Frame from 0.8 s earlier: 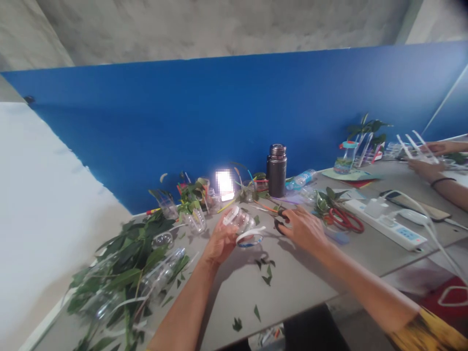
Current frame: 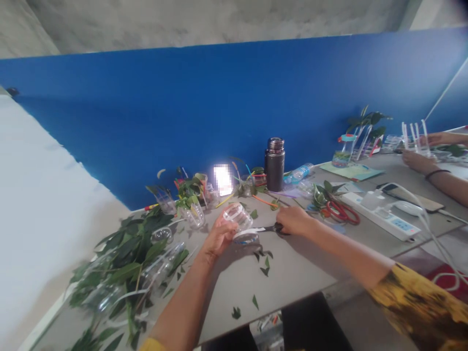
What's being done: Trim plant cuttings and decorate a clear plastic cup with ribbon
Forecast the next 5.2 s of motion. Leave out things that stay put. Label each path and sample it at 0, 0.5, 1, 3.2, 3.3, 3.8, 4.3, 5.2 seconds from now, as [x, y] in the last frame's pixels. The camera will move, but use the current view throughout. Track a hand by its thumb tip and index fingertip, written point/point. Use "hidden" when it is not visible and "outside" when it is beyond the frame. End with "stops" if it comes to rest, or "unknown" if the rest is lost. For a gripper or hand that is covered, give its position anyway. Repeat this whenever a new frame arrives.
clear plastic cup: [238, 218] [231, 213] [226, 212] hidden [236, 215] [231, 213] [227, 210] [224, 210]
thin roll of white tape: [246, 237] [243, 228] [256, 231] [255, 244] [255, 244] [256, 238] [261, 222] [248, 229]
left hand: [238, 225]/[236, 205] [234, 216]/[229, 201] [232, 213]/[222, 200] unknown
right hand: [285, 229]/[282, 227] [264, 221]/[262, 218] [245, 220]/[245, 221] [240, 231]/[253, 230] [241, 231]/[253, 229] [243, 222]/[247, 227] [249, 209]/[253, 214] [237, 226]/[237, 226]

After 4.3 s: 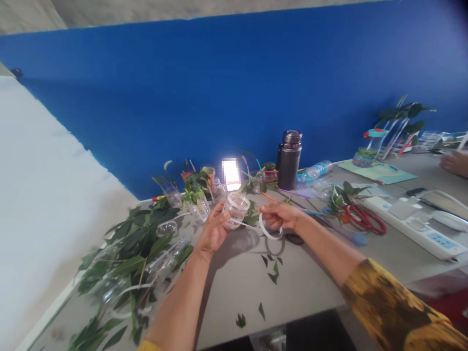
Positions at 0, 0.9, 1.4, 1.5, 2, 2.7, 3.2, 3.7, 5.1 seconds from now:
clear plastic cup: [235, 209] [232, 208] [225, 203] [223, 203] [217, 201] [212, 199] [219, 197] [232, 204] [238, 207]
thin roll of white tape: [271, 224] [256, 229] [255, 231] [257, 230] [263, 225] [263, 218] [270, 219] [271, 221] [263, 222]
left hand: [230, 213]/[233, 200] [231, 211]/[231, 200] [225, 206]/[224, 198] [222, 205]/[221, 198] [219, 203]/[217, 195] [217, 201]/[203, 195] [222, 201]/[217, 194] [225, 207]/[230, 197] [235, 204]/[237, 205]
right hand: [259, 209]/[262, 214] [244, 226]/[244, 225] [246, 229]/[244, 234] [246, 227]/[248, 233] [250, 218]/[253, 221] [253, 210]/[255, 217] [259, 201]/[259, 205] [258, 201]/[258, 205] [250, 212]/[252, 214]

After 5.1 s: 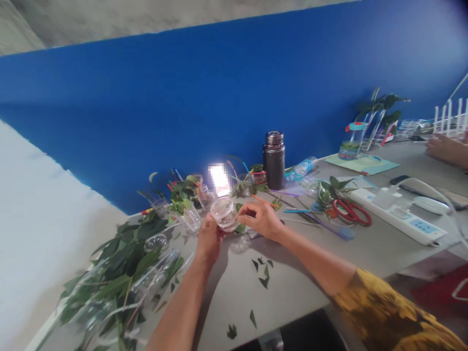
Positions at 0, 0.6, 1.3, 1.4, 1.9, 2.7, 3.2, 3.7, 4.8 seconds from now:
left hand: [221, 211]/[224, 212] [231, 219]/[220, 208] [224, 222]/[231, 215] [223, 221]/[230, 213] [220, 221]/[231, 217] [229, 222]/[235, 211] [228, 220]/[227, 208] [227, 219]/[228, 205] [230, 219]/[225, 214]
right hand: [237, 218]/[239, 220] [239, 217]/[239, 218] [240, 216]/[241, 219] [240, 216]/[242, 219] [238, 218]/[243, 219] [240, 220]/[243, 222] [237, 221]/[240, 224] [237, 221]/[240, 228] [283, 237]/[280, 232]

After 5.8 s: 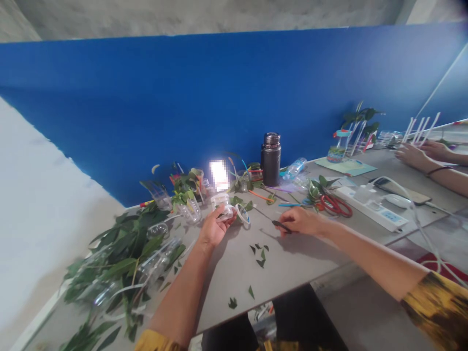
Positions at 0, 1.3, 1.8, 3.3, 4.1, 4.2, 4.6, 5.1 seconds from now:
clear plastic cup: [222, 207] [223, 205] [225, 207] [232, 212] [226, 211] [226, 210] [226, 208] [225, 206]
black-handled scissors: [279, 225] [245, 220] [246, 225] [279, 210] [278, 205] stops
thin roll of white tape: [243, 216] [242, 214] [244, 216] [242, 219] [248, 218] [249, 216] [249, 218] [252, 212]
left hand: [225, 205]/[228, 205] [225, 203]/[230, 204] [224, 204]/[230, 207] [230, 208]/[236, 210] [221, 206]/[235, 208] [221, 205]/[234, 208] [221, 205]/[230, 208] [220, 204]/[226, 203]
right hand: [277, 231]/[280, 236] [243, 232]/[254, 233] [245, 234]/[253, 238] [289, 212]/[291, 210] [248, 209]/[244, 208] [250, 208]/[245, 207] [245, 209]/[241, 211] [247, 200]/[249, 204]

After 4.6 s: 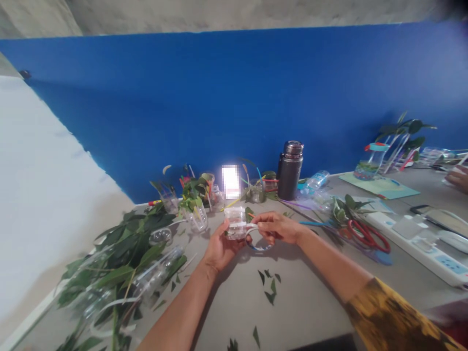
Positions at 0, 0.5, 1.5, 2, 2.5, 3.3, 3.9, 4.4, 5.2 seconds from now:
thin roll of white tape: [261, 239] [266, 232] [273, 244] [265, 244] [270, 238] [265, 235] [261, 234] [262, 236] [266, 237]
left hand: [231, 218]/[240, 222] [229, 217]/[235, 215] [242, 224]/[243, 220] [246, 226]/[240, 220] [240, 223]/[235, 216] [230, 224]/[240, 219] [236, 218]/[243, 217] [243, 225]/[244, 213] [230, 222]/[248, 229]
right hand: [258, 227]/[252, 228] [261, 218]/[263, 221] [253, 227]/[259, 234] [252, 230]/[253, 235] [254, 224]/[254, 225] [251, 224]/[253, 227] [249, 232]/[254, 231] stops

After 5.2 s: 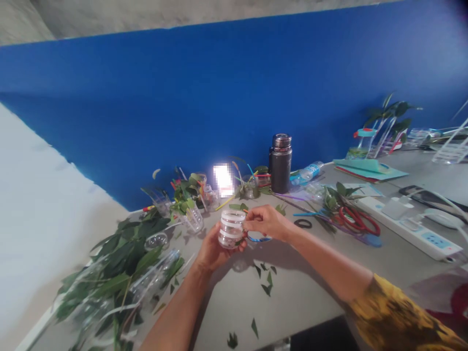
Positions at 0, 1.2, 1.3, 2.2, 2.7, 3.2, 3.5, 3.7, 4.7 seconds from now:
black-handled scissors: [298, 224] [298, 224] [298, 224] [298, 224] [298, 224] [293, 227] [296, 225] [304, 220] [283, 230]
thin roll of white tape: [258, 232] [256, 227] [256, 226] [254, 225] [249, 242] [257, 244] [259, 246] [257, 245] [260, 250]
left hand: [221, 221]/[241, 226] [226, 219]/[234, 216] [227, 220]/[234, 216] [235, 226]/[235, 215] [234, 225]/[226, 211] [239, 226]/[228, 209] [239, 227]/[227, 209] [240, 227]/[228, 211] [239, 230]/[232, 209]
right hand: [242, 228]/[247, 229] [245, 223]/[245, 225] [246, 222]/[246, 223] [247, 223]/[245, 225] [243, 253]/[243, 234] [306, 220]/[301, 222] [309, 221]/[305, 224] [318, 220]/[317, 225] [298, 233]/[301, 234]

